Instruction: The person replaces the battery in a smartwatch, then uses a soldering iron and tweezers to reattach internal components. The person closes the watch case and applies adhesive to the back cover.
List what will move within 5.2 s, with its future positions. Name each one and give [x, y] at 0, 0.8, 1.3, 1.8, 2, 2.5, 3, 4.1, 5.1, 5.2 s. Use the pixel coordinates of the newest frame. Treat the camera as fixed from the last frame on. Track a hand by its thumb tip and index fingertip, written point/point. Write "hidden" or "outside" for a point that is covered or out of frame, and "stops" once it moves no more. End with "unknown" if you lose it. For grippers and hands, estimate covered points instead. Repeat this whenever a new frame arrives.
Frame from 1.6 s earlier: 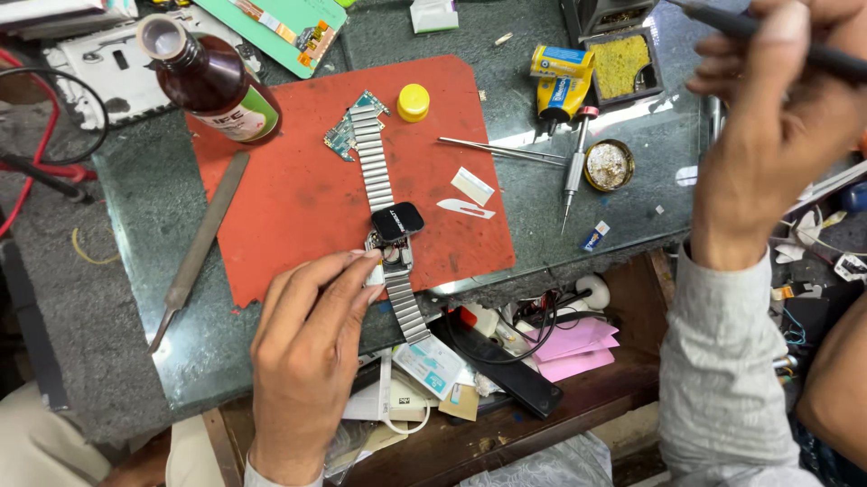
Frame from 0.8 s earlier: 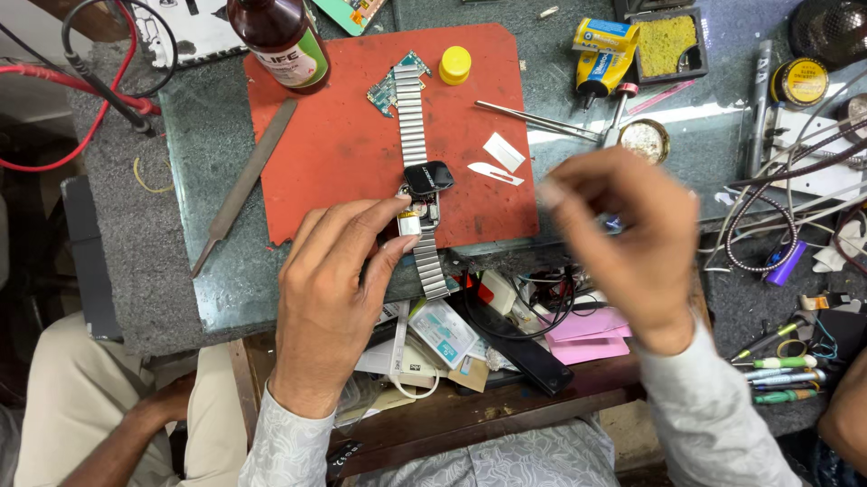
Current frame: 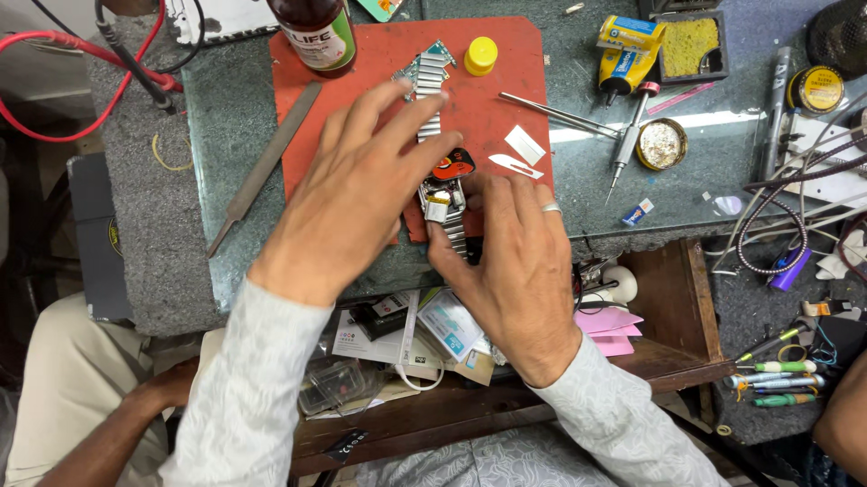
smartwatch with metal link band: [444, 198] [458, 209] [462, 198] [452, 207] [450, 209] [445, 211] [450, 215] [452, 214] [441, 216] [438, 218]
small silver battery with yellow tape: [436, 208] [436, 208] [436, 208] [436, 208] [436, 208] [453, 217] [450, 209] [454, 202] [448, 236] [448, 236]
left hand: [398, 193]/[450, 134] [394, 198]/[415, 144] [388, 211]/[405, 150] [376, 237]/[372, 200] [377, 250]/[370, 206] [434, 259]/[442, 208] [436, 245]/[431, 202] [434, 243]/[424, 209] [328, 232]/[340, 193] [328, 215]/[340, 181]
right hand: [436, 233]/[464, 186] [478, 244]/[479, 180] [500, 221]/[512, 160] [495, 220]/[499, 187] [495, 216]/[499, 186] [478, 250]/[466, 222] [474, 234]/[460, 212] [483, 215]/[457, 193] [497, 246]/[505, 212] [488, 258]/[499, 222]

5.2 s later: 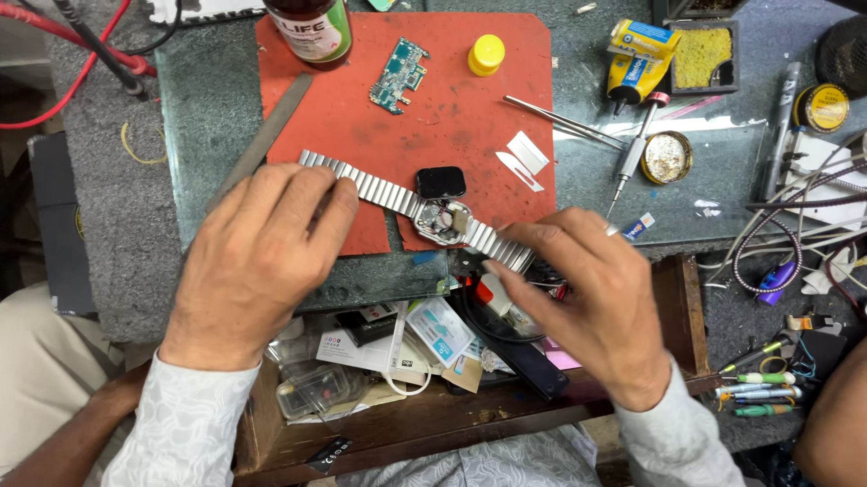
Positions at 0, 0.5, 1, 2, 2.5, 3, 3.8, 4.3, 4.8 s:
metal tweezers: [565, 122] [565, 122] [492, 172] [365, 259] [366, 258] [362, 267] [351, 269] stops
left hand: [326, 216]/[341, 179] [324, 190]/[335, 157] [436, 299]/[420, 250] [400, 247]/[387, 222] [400, 241]/[390, 224] [394, 241]/[380, 231] stops
right hand: [498, 268]/[512, 232] [573, 195]/[578, 176] [540, 213]/[525, 191] [780, 40]/[753, 39] [789, 47]/[749, 50] [800, 99]/[764, 98] [732, 190]/[728, 178] stops

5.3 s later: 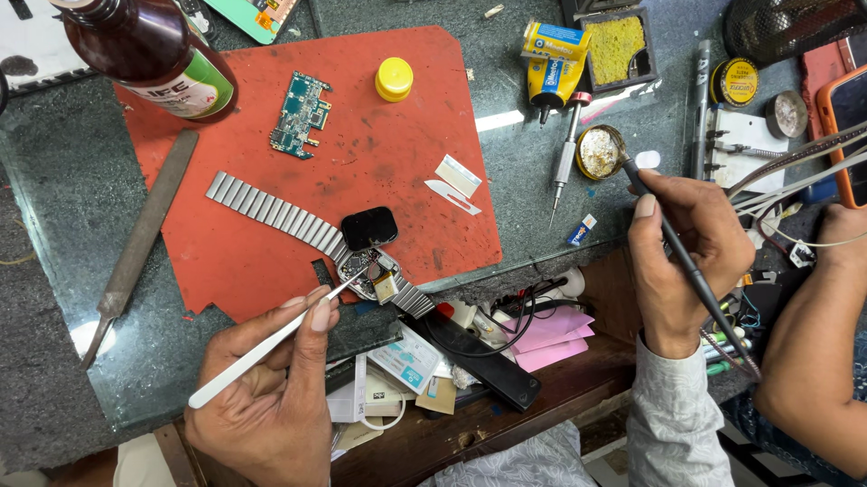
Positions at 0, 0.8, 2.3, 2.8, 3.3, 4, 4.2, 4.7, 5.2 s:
black soldering iron: [681, 253] [626, 295] [564, 298] [565, 293] [564, 298] [562, 299] [554, 300] [511, 285] [469, 305]
metal tweezers: [275, 340] [286, 350] [303, 356] [304, 363] [309, 364] [302, 372] [314, 375] [343, 383] [342, 382]
left hand: [316, 313]/[299, 311] [323, 323]/[302, 317] [335, 328]/[315, 323] [338, 331]/[314, 323] [340, 333]/[320, 323] [334, 336]/[312, 335] [345, 341]/[321, 338] [368, 346]/[341, 337] [368, 355]/[340, 350]
right hand: [647, 198]/[651, 184] [607, 250]/[597, 222] [538, 262]/[529, 232] [541, 262]/[531, 237] [540, 261]/[529, 234] [538, 265]/[529, 241] [508, 270]/[517, 250] [473, 286]/[469, 267] [427, 288]/[409, 270]

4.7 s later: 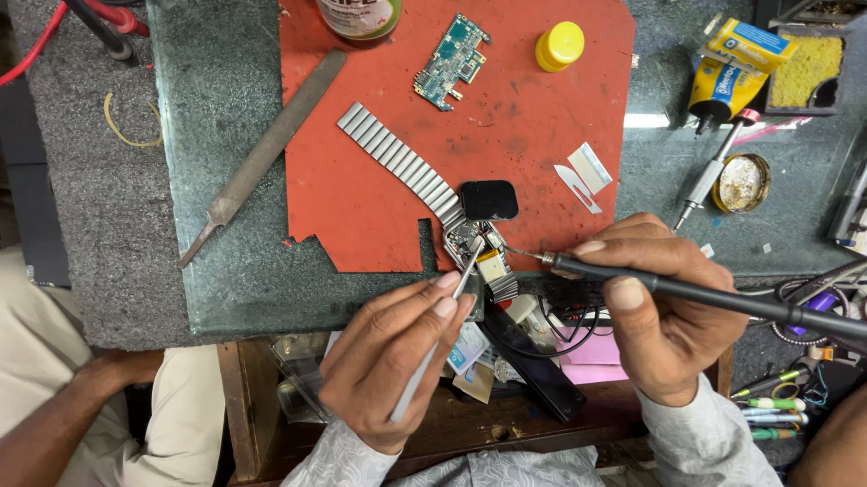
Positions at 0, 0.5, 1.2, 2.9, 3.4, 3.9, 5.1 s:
black soldering iron: [664, 287] [613, 300] [571, 301] [640, 329] [639, 330] [639, 330] [661, 309]
left hand: [463, 305]/[450, 289] [459, 313]/[445, 303] [458, 317]/[445, 298] [451, 298]/[433, 290] unknown
right hand: [620, 277]/[608, 254] [561, 264]/[548, 240] [527, 266]/[509, 239] [534, 267]/[536, 248] [531, 269]/[532, 247] [531, 269]/[532, 248] [619, 282]/[592, 246]

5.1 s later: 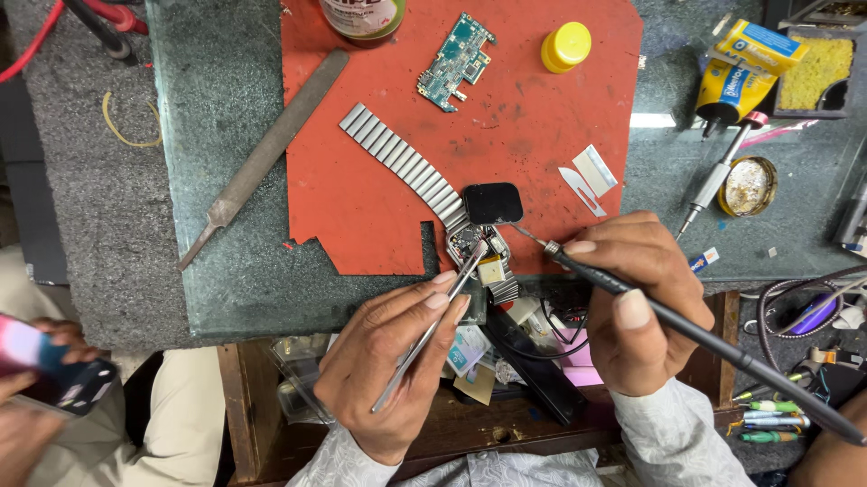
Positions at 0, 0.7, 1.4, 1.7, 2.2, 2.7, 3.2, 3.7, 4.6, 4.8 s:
smartwatch with metal link band: [475, 248] [475, 248] [475, 248] [475, 248] [480, 235] [483, 239] [491, 237] [512, 238] stops
small silver battery with yellow tape: [490, 271] [490, 271] [490, 271] [490, 271] [490, 271] [490, 271] [490, 271] [490, 271] [556, 253] [548, 257]
black soldering iron: [667, 317] outside outside stops
metal tweezers: [427, 331] [351, 426] [691, 206] [647, 208] [608, 202] stops
left hand: [460, 304]/[436, 292] [394, 381]/[362, 364] [633, 198]/[638, 185] [486, 226]/[580, 181] [422, 283]/[472, 219] [406, 288]/[442, 223] [417, 294]/[433, 242] [438, 327]/[432, 265] [500, 326]/[534, 288] [497, 321]/[531, 280]
right hand: [626, 293]/[598, 254] outside outside [630, 331]/[668, 310] [524, 344]/[563, 328] [521, 349]/[565, 313] [536, 341]/[569, 294] [616, 310]/[606, 286] [589, 291]/[600, 279] [582, 300]/[584, 291]

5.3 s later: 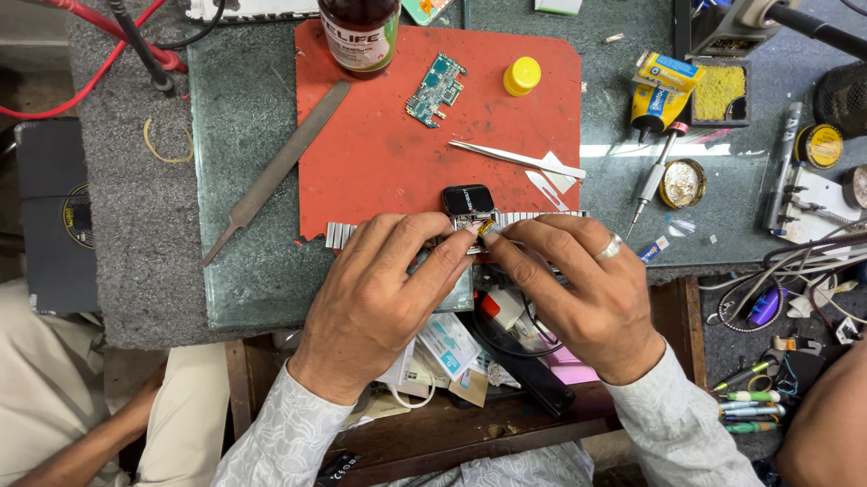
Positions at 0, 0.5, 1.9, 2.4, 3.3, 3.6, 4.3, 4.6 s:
left hand: [462, 267]/[465, 231] [458, 267]/[462, 239] [445, 269]/[461, 239] [464, 260]/[457, 225] [467, 250]/[470, 215] [461, 267]/[460, 242] [457, 277]/[474, 241] [455, 273]/[474, 237]
right hand: [515, 267]/[497, 235] [503, 251]/[497, 230] [512, 254]/[511, 214] [511, 252]/[504, 219] [518, 252]/[512, 216] [516, 253]/[505, 219] [508, 250]/[507, 224] [504, 258]/[498, 229]

